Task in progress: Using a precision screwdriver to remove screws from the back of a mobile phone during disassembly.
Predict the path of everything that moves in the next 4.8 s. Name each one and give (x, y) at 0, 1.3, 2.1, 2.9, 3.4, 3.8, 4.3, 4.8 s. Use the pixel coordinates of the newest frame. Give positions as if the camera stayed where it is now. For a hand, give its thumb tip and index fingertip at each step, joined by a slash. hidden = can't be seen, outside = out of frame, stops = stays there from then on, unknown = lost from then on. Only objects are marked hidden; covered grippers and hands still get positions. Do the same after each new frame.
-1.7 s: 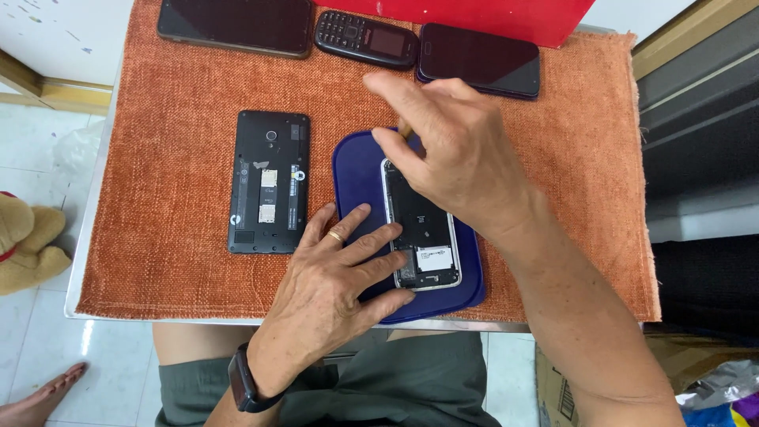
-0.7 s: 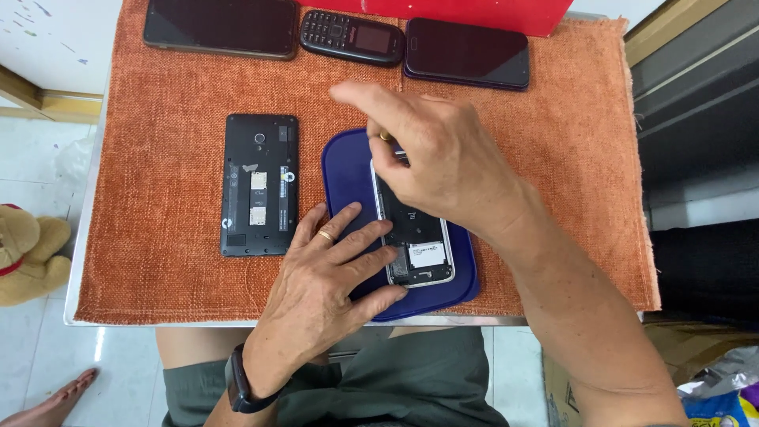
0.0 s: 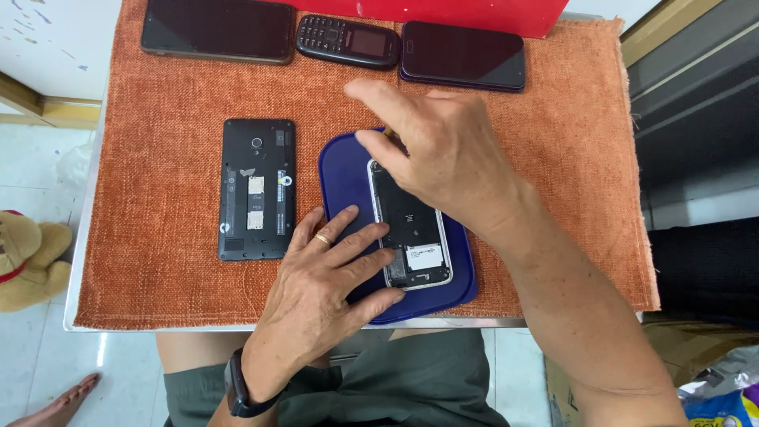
right hand: (364, 127)/(348, 90) (368, 120)/(340, 88) (379, 122)/(339, 86) (380, 122)/(336, 87) (375, 137)/(327, 92) (381, 126)/(334, 91) (365, 130)/(334, 98) (361, 125)/(351, 94)

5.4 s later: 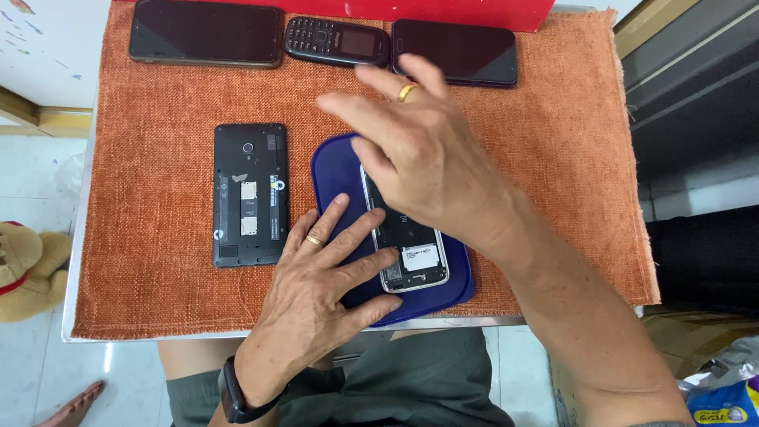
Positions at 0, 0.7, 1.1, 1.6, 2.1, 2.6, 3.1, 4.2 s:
right hand: (361, 130)/(329, 102) (372, 125)/(330, 97) (368, 132)/(322, 104) (354, 132)/(313, 108) (366, 118)/(333, 100) (370, 122)/(326, 98) (361, 130)/(325, 95) (360, 128)/(324, 102)

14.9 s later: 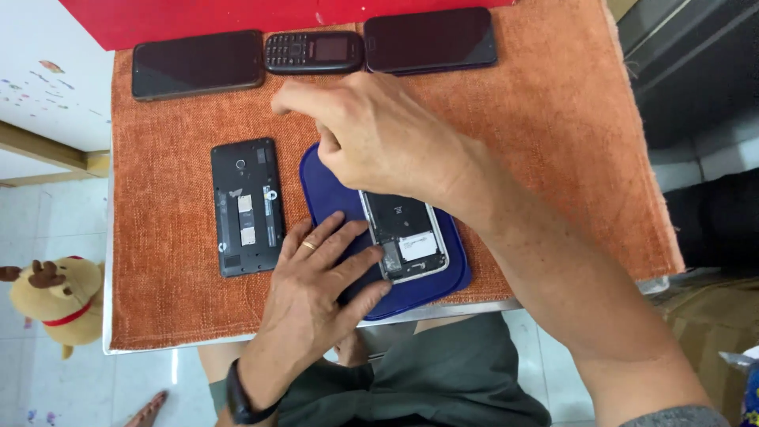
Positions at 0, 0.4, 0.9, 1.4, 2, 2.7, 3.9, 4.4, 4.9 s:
brass precision screwdriver: (345, 129) (347, 130) hidden hidden hidden (340, 104) (394, 130) (375, 147) (373, 149)
left hand: (386, 283)/(378, 252) (388, 280)/(378, 250) (384, 280)/(375, 250) (386, 279)/(377, 251) (382, 279)/(374, 250) (341, 149)/(321, 171) (400, 283)/(394, 265) stops
right hand: (334, 128)/(283, 108) (344, 118)/(298, 105) (352, 125)/(290, 96) (358, 131)/(291, 100) (357, 120)/(289, 93) (351, 104)/(283, 70) (368, 125)/(369, 105) (341, 156)/(352, 144) (340, 158)/(350, 145)

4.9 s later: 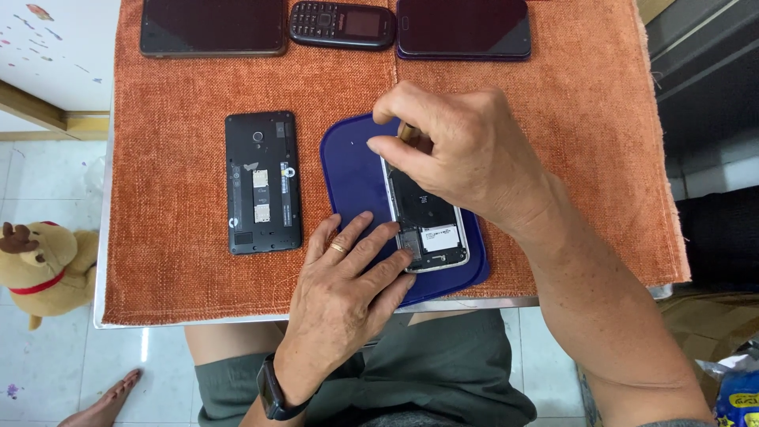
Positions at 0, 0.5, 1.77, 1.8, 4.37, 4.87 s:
brass precision screwdriver: (407, 133) (391, 146) (394, 140) (393, 139) (387, 135) (380, 138)
left hand: (414, 274)/(409, 254) (414, 273)/(409, 253) (412, 275)/(396, 234) (413, 275)/(390, 228) unknown
right hand: (369, 139)/(385, 125) (374, 137)/(372, 136) (376, 138)/(349, 109) (377, 137)/(349, 111) (373, 150)/(362, 132) (371, 150)/(347, 127)

